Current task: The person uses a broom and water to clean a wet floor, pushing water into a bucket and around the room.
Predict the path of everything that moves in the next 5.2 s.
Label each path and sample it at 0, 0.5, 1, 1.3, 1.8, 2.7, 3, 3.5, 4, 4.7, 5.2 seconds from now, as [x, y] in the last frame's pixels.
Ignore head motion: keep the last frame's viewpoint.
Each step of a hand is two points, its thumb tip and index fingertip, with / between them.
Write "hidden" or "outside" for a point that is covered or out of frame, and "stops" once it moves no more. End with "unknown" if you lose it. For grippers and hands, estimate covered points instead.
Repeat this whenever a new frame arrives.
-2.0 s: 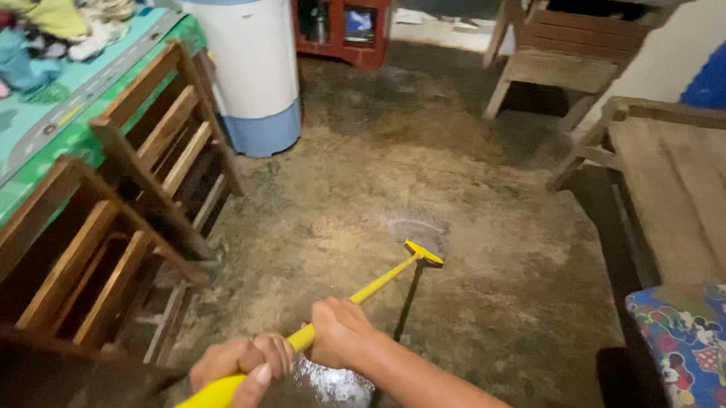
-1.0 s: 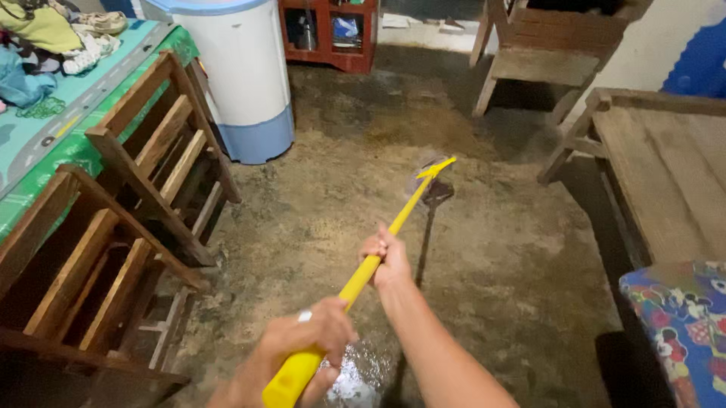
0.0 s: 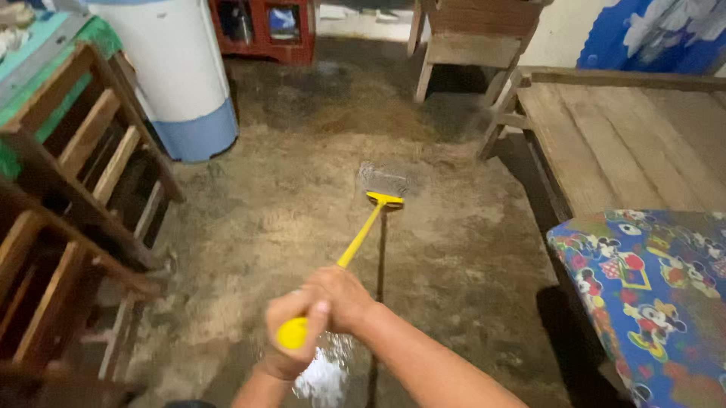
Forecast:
yellow-handled string mop: [363, 235] [417, 319] [447, 359] [449, 319] [418, 355] outside outside outside [396, 362] [454, 325] [474, 314]
left hand: [327, 302]/[320, 315] [361, 405]/outside outside outside outside outside outside outside outside outside outside
right hand: [308, 311]/[312, 302] [337, 388]/[357, 387] outside [374, 381]/[390, 383] outside outside outside outside [328, 403]/outside [388, 383]/[398, 381] [398, 344]/[410, 350]

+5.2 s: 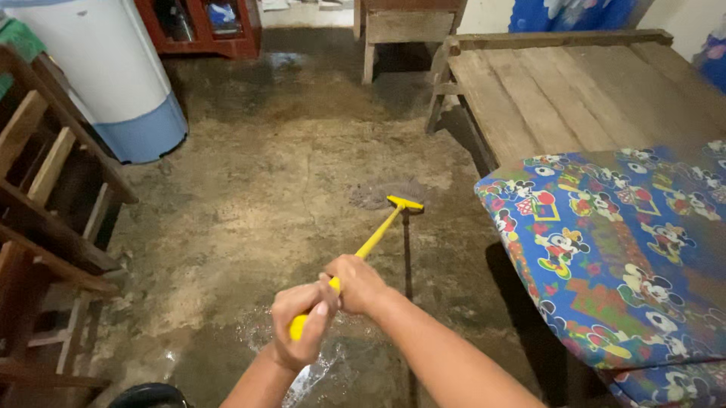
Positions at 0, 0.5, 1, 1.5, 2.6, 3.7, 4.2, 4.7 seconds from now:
yellow-handled string mop: [374, 239] [375, 238] [375, 189] [408, 148] [402, 130] [465, 106] [467, 105] [471, 97]
left hand: [323, 309]/[322, 318] [305, 312]/[306, 320] [286, 223]/[280, 238] [365, 186]/[369, 190] [387, 159]/[379, 163] [474, 102]/[466, 110] [470, 115]/[469, 116] [473, 94]/[470, 100]
right hand: [319, 279]/[332, 285] [311, 283]/[324, 291] [301, 237]/[317, 241] [361, 192]/[372, 199] [374, 177]/[384, 185] [438, 152]/[438, 159] [436, 144]/[435, 153] [439, 148]/[437, 152]

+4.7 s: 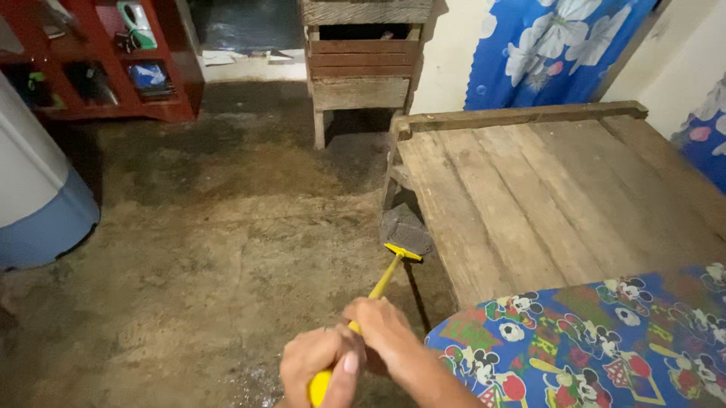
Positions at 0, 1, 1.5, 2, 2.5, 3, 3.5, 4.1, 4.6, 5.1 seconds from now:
yellow-handled string mop: [385, 280] outside outside outside outside outside outside outside outside [164, 325]
left hand: [352, 355]/[348, 365] outside outside unknown
right hand: [353, 324]/[354, 323] outside outside outside outside outside outside outside outside [169, 389]/[187, 368]

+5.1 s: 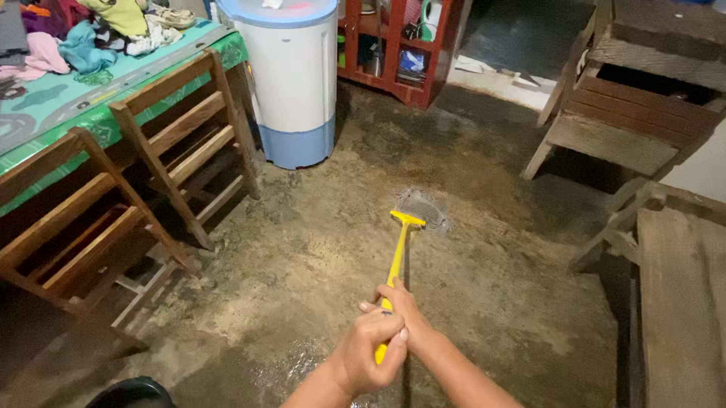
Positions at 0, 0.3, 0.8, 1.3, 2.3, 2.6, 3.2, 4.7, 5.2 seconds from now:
yellow-handled string mop: [397, 261] [375, 271] [384, 278] outside outside outside outside [388, 323] [367, 249]
left hand: [401, 331]/[389, 341] [377, 339]/[358, 350] [398, 381]/[384, 388] outside unknown
right hand: [364, 307]/[378, 300] [345, 326]/[359, 316] [363, 333]/[372, 326] outside outside outside outside [348, 374]/[365, 373] [324, 298]/[344, 301]

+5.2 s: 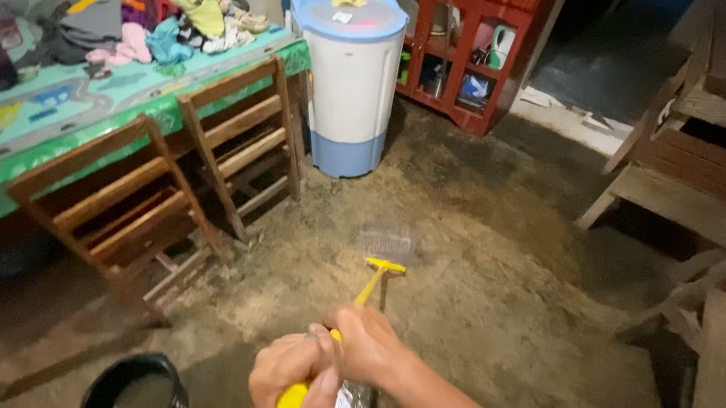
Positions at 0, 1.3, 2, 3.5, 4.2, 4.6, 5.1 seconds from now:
yellow-handled string mop: [368, 290] [382, 209] [349, 243] [361, 233] [375, 281] [376, 296] outside
left hand: [333, 368]/[323, 371] [383, 261]/[376, 264] [382, 299]/[370, 308] [374, 314]/[363, 318] [426, 370]/[408, 380] outside outside
right hand: [318, 328]/[338, 334] [361, 257]/[365, 257] [328, 278]/[336, 284] [343, 293]/[355, 288] [358, 331]/[372, 329] [377, 332]/[376, 334] outside

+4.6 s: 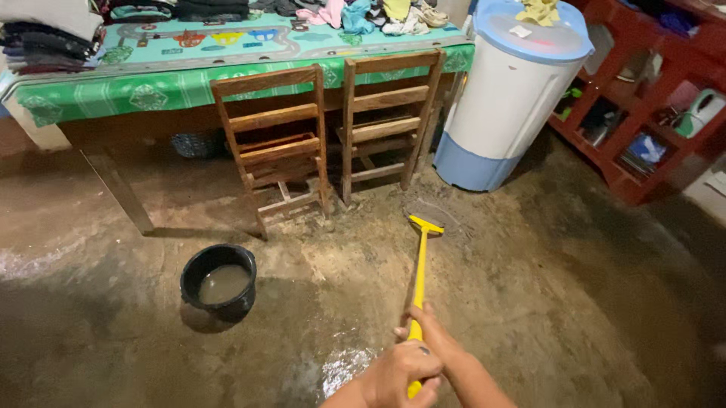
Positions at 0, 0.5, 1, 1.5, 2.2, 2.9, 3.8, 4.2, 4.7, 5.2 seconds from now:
yellow-handled string mop: [420, 277] [290, 353] [253, 402] [251, 377] [349, 243] [392, 218] [391, 247] [414, 271] [418, 277] [539, 268]
left hand: [434, 386]/[425, 381] outside outside outside [288, 287]/[296, 289] [366, 296]/[353, 293] [269, 244]/[269, 246] [321, 294]/[320, 291] [303, 240]/[305, 259] [482, 267]/[476, 279]
right hand: [409, 313]/[407, 314] [233, 401]/[253, 375] outside outside/[216, 407] [302, 292]/[305, 283] [340, 262]/[352, 266] [326, 265]/[332, 264] [354, 287]/[366, 285] [357, 264]/[364, 283] [466, 274]/[479, 276]

